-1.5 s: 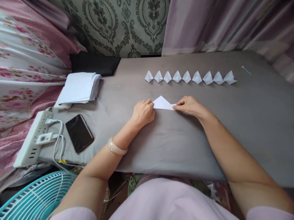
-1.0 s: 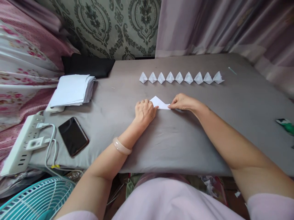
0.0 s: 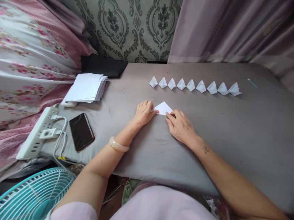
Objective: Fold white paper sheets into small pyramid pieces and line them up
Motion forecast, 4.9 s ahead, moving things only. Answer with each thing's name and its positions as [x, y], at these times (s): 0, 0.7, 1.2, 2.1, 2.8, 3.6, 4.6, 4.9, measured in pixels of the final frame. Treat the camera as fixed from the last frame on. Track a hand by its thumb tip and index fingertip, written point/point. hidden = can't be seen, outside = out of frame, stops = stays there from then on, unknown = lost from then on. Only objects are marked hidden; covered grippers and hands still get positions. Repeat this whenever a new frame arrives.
folded white paper sheet: [163, 109] [166, 108] [171, 108] [146, 98] [141, 100] [142, 102] [146, 100] [146, 100]
left hand: [158, 111]/[152, 109] [163, 115]/[164, 113] [170, 113]/[168, 113] [137, 90]/[142, 86] [139, 91]/[140, 85] [140, 92]/[141, 85] [145, 98]/[146, 86] [145, 98]/[146, 87]
right hand: [168, 120]/[165, 113] [172, 118]/[166, 112] [188, 108]/[185, 104] [147, 92]/[151, 87] [145, 98]/[137, 86] [143, 97]/[138, 86] [148, 93]/[144, 90] [148, 93]/[145, 90]

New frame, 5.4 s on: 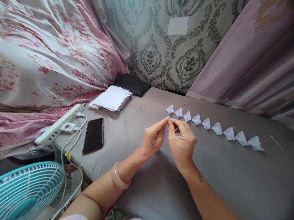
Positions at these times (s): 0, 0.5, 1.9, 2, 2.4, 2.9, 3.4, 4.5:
folded white paper sheet: [166, 131] [165, 129] [163, 132] [163, 132] [163, 135] [164, 135] [164, 135] [159, 137]
left hand: [165, 127]/[170, 118] [164, 126]/[164, 113] [166, 121]/[167, 120] [167, 122]/[167, 120] [162, 118]/[163, 119] [163, 118]/[164, 119] [164, 120]/[163, 120] [161, 119]/[161, 121]
right hand: [172, 123]/[168, 121] [171, 123]/[167, 123] [170, 124]/[165, 122] [170, 124]/[165, 123] [166, 123]/[169, 128] [163, 125]/[164, 120] [165, 124]/[165, 118] [164, 128]/[158, 115]

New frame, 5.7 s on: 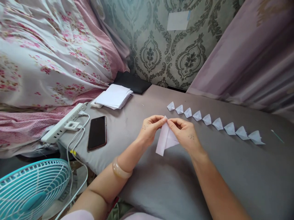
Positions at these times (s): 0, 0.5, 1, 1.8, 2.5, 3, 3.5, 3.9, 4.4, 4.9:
folded white paper sheet: [165, 137] [171, 141] [170, 143] [182, 130] [180, 127] [170, 127] [161, 129] [163, 128] [162, 130] [167, 132]
left hand: [168, 119]/[165, 120] [170, 124]/[167, 125] [167, 126]/[166, 127] [175, 131]/[177, 130] [179, 130]/[177, 131] [166, 117]/[166, 116] [161, 115]/[159, 116] [166, 119]/[164, 114] [166, 119]/[164, 112] [170, 122]/[170, 116]
right hand: [167, 121]/[165, 121] [167, 126]/[166, 128] [166, 129]/[166, 130] [172, 128]/[172, 129] [180, 120]/[178, 116] [169, 123]/[172, 117] [166, 125]/[162, 118] [167, 124]/[164, 115] [167, 124]/[165, 116] [171, 121]/[169, 118]

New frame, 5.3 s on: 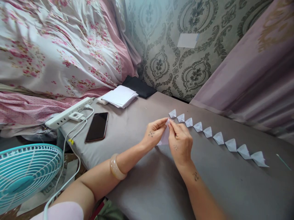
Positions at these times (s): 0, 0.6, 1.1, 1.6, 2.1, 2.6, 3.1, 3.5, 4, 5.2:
folded white paper sheet: [165, 135] [167, 135] [169, 134] [165, 137] [164, 135] [166, 137] [164, 137] [162, 138] [161, 138] [168, 141]
left hand: [170, 126]/[171, 119] [170, 126]/[172, 120] [170, 127]/[174, 120] [171, 123]/[173, 123] [167, 118]/[169, 119] [169, 121]/[169, 120] [168, 121]/[166, 122] [167, 121]/[165, 121] [167, 121]/[166, 121] [175, 127]/[170, 126]
right hand: [172, 125]/[168, 120] [173, 123]/[169, 121] [173, 123]/[170, 123] [171, 125]/[167, 124] [168, 124]/[169, 126] [168, 124]/[168, 122] [168, 125]/[166, 119] [168, 126]/[164, 118] [169, 128]/[162, 117] [171, 127]/[169, 128]

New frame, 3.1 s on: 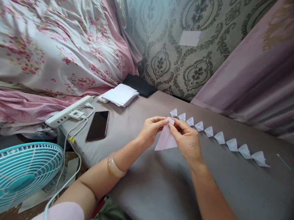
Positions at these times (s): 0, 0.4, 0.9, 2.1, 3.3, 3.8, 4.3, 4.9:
folded white paper sheet: [166, 137] [164, 137] [164, 138] [170, 140] [178, 144] [177, 144] [183, 139] [183, 139]
left hand: [170, 121]/[168, 121] [169, 120]/[167, 121] [169, 121]/[168, 121] [177, 126]/[172, 125] [185, 132]/[180, 132] [182, 128]/[178, 131] [183, 129]/[181, 131] [184, 138]/[184, 135]
right hand: [170, 124]/[168, 118] [170, 125]/[166, 117] [171, 128]/[165, 116] [173, 127]/[171, 128] [178, 132]/[178, 133] [177, 132]/[178, 132] [187, 130]/[188, 130] [187, 130]/[186, 128]

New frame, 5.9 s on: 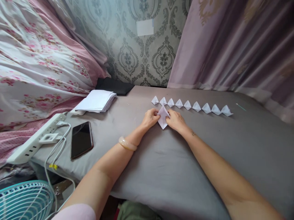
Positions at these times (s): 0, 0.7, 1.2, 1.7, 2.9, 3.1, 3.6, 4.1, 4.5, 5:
folded white paper sheet: [163, 117] [167, 127] [168, 128] [167, 128] [167, 127] [167, 127] [167, 126] [166, 127] [168, 126] [165, 126]
left hand: [160, 116]/[161, 114] [166, 129]/[164, 120] [161, 124]/[164, 124] [160, 126]/[161, 128] [161, 126]/[158, 129] [162, 127]/[159, 128] [161, 127]/[159, 127] [159, 124]/[162, 126] [168, 132]/[165, 133] [164, 135]/[166, 133]
right hand: [168, 117]/[165, 114] [173, 127]/[171, 122] [176, 129]/[170, 124] [176, 129]/[170, 127] [176, 129]/[173, 132] [168, 129]/[173, 131] [167, 131]/[173, 131] [172, 130]/[172, 131] [173, 126]/[168, 121] [173, 127]/[167, 120]

